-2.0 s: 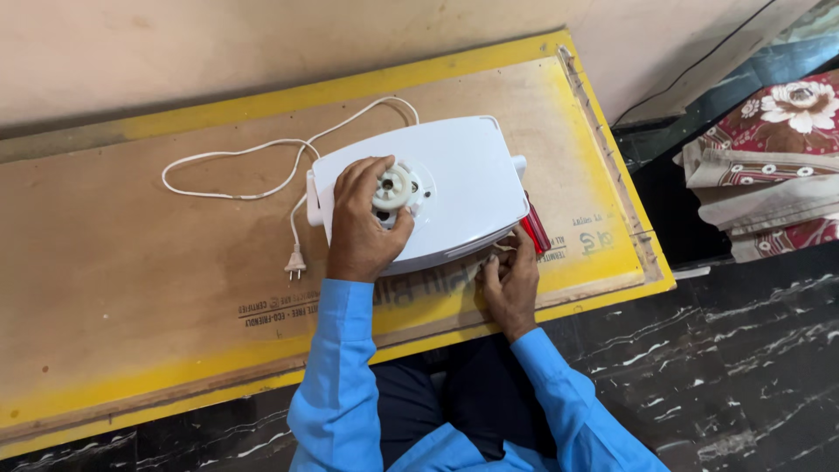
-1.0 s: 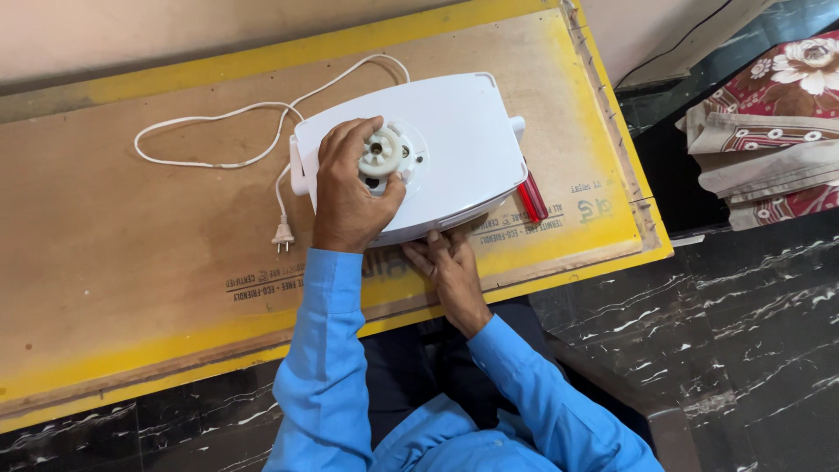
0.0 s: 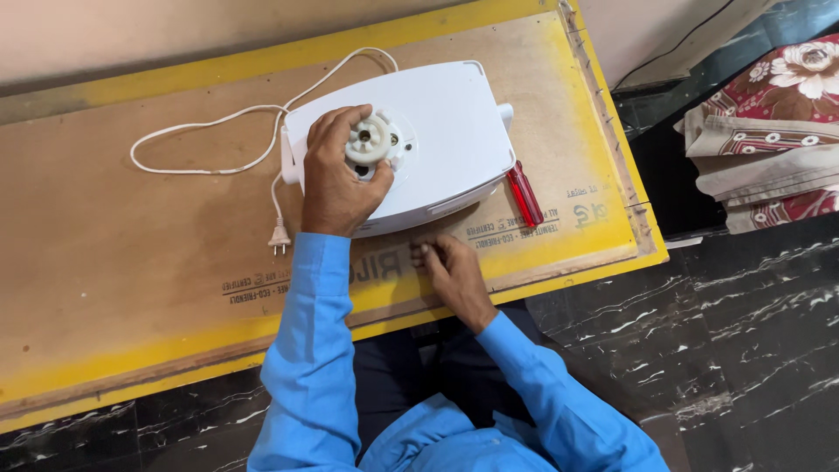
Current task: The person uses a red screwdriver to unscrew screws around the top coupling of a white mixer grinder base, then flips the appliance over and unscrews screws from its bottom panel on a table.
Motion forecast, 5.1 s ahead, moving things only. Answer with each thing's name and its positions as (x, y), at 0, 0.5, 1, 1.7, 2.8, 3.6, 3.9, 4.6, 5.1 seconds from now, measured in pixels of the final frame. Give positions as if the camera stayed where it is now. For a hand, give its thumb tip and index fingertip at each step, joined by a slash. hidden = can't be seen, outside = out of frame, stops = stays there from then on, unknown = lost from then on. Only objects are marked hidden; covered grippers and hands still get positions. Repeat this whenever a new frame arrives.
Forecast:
white mixer grinder base: (405, 144) (404, 163) (399, 157) (413, 163) (433, 154) (432, 152) (430, 153) (437, 152) (442, 151)
left hand: (380, 161)/(367, 113) (381, 175)/(367, 129) (378, 171)/(363, 124) (394, 174)/(383, 128) (412, 168)/(402, 122) (411, 166)/(401, 120) (409, 167)/(400, 120) (416, 165)/(407, 119) (422, 165)/(413, 119)
right hand: (421, 245)/(416, 236) (430, 272)/(448, 218) (427, 265)/(449, 212) (446, 279)/(441, 254) (462, 276)/(453, 263) (462, 274)/(454, 262) (461, 274)/(453, 262) (467, 272)/(459, 259) (471, 270)/(463, 255)

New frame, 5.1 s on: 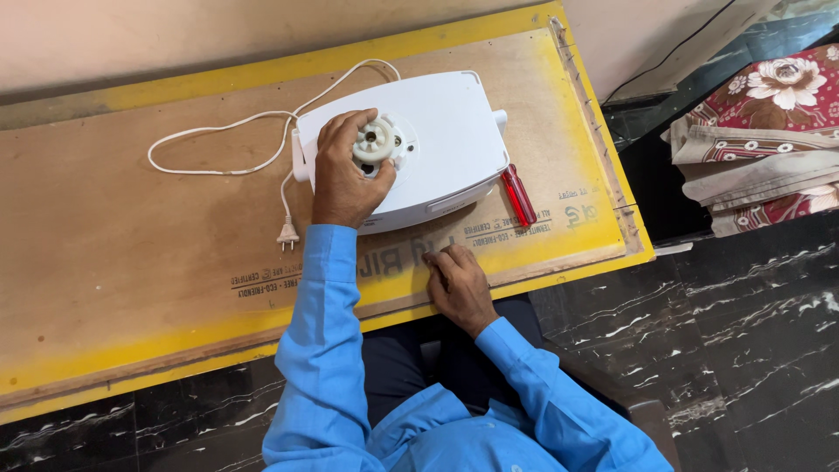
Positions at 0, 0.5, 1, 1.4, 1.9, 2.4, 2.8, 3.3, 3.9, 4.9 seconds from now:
right hand: (436, 271)/(428, 256) (436, 273)/(429, 248) (434, 269)/(448, 219) (437, 255)/(460, 202) (440, 257)/(462, 203) (442, 256)/(448, 223) (442, 260)/(436, 248) stops

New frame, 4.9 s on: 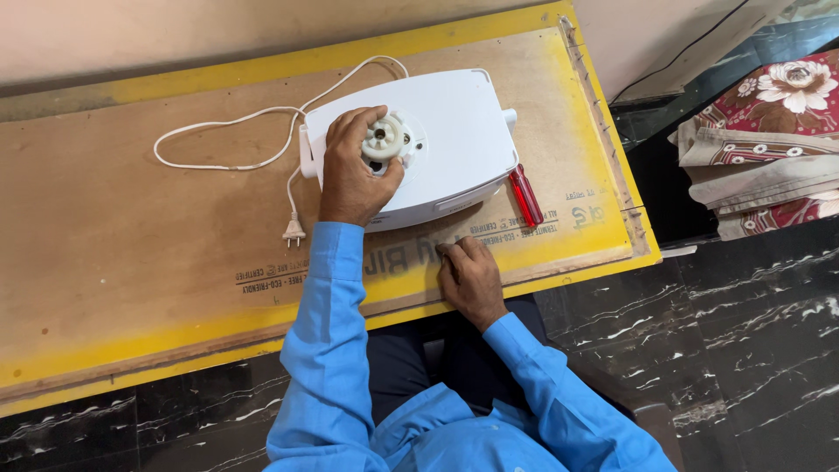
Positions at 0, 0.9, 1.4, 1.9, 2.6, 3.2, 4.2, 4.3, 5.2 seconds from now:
white mixer grinder base: (410, 148) (411, 145) (406, 144) (405, 143) (401, 139) (395, 138) stops
left hand: (393, 161)/(383, 112) (392, 159)/(379, 110) (387, 157)/(371, 101) (384, 155)/(372, 105) (380, 151)/(368, 100) stops
right hand: (447, 260)/(441, 248) (446, 260)/(441, 248) (444, 259)/(439, 245) (436, 265)/(449, 211) (426, 251)/(449, 197) (423, 253)/(448, 194) (417, 268)/(411, 256) (417, 268)/(411, 256) (411, 280)/(406, 268)

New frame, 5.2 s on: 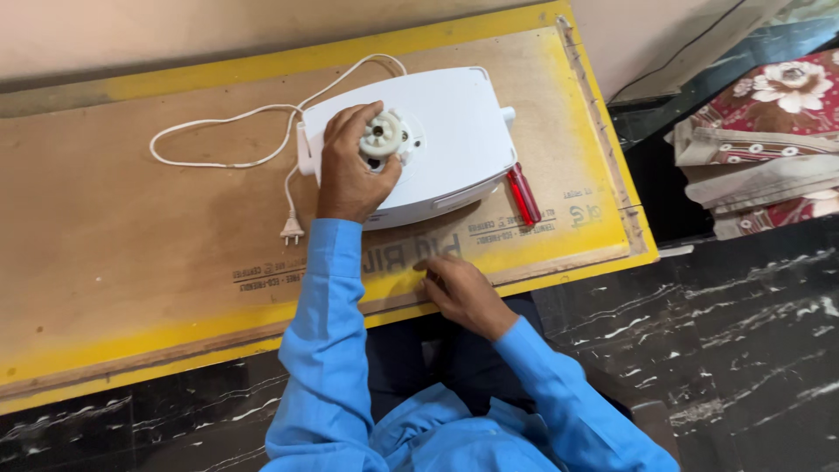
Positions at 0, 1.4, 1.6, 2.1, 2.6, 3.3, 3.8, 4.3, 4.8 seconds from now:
right hand: (424, 280)/(419, 269) (629, 354)/(655, 164) (615, 333)/(634, 193) (531, 262)/(549, 133) outside/(245, 423) (464, 245)/(480, 191) (454, 244)/(476, 188) (458, 246)/(477, 190) (449, 267)/(471, 202)

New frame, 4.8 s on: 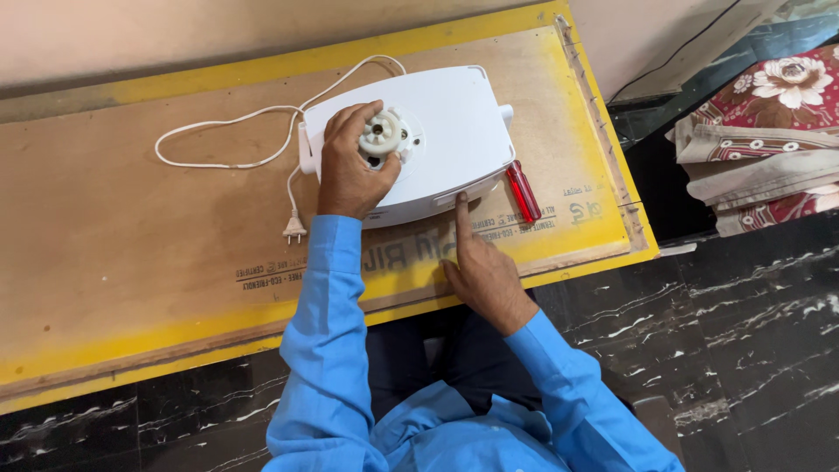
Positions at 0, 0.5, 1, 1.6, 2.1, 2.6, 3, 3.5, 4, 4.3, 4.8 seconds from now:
right hand: (448, 266)/(471, 200) (441, 286)/(452, 234) (444, 285)/(455, 232) (444, 287)/(454, 235) (445, 287)/(455, 234) (446, 263)/(458, 206) (442, 252)/(461, 193) (442, 255)/(463, 191) (444, 256)/(465, 194) (447, 255)/(461, 197) (444, 270)/(458, 203)

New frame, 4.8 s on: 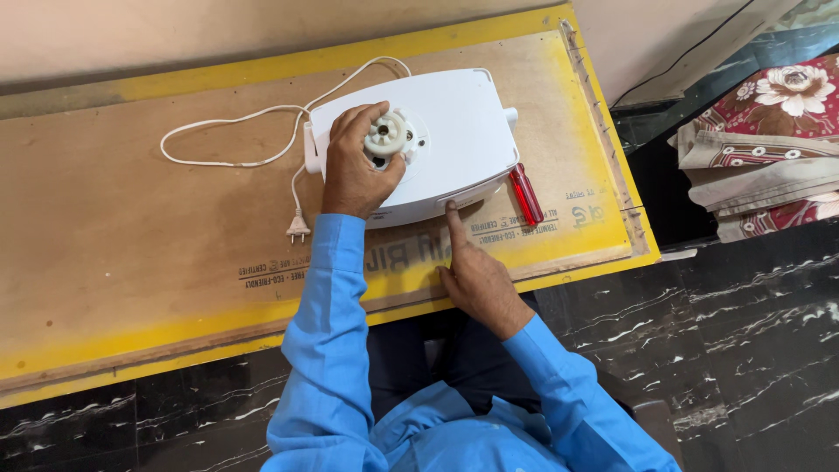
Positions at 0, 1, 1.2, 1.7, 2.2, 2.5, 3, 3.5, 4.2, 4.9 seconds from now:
red-handled screwdriver: (526, 194) (529, 187) (528, 183) (560, 157) (632, 83) (569, 26) outside outside (419, 51) (427, 69)
white mixer grinder base: (413, 147) (419, 138) (415, 132) (406, 116) (396, 90) (387, 72) (373, 69) (373, 81) (380, 120) (388, 137)
left hand: (395, 156)/(386, 108) (399, 155)/(367, 97) (397, 150)/(357, 95) (389, 144)/(339, 86) (383, 128)/(333, 62) (375, 114)/(321, 48) (367, 110)/(312, 47) (366, 121)/(313, 60) (373, 147)/(317, 86) (373, 159)/(323, 102)
right hand: (446, 270)/(461, 204) (522, 215)/(543, 184) (525, 201)/(542, 177) (571, 181)/(569, 179) (678, 106)/(644, 116) (622, 25)/(611, 22) outside (423, 7)/outside (421, 65)/(436, 15) (431, 76)/(443, 42)

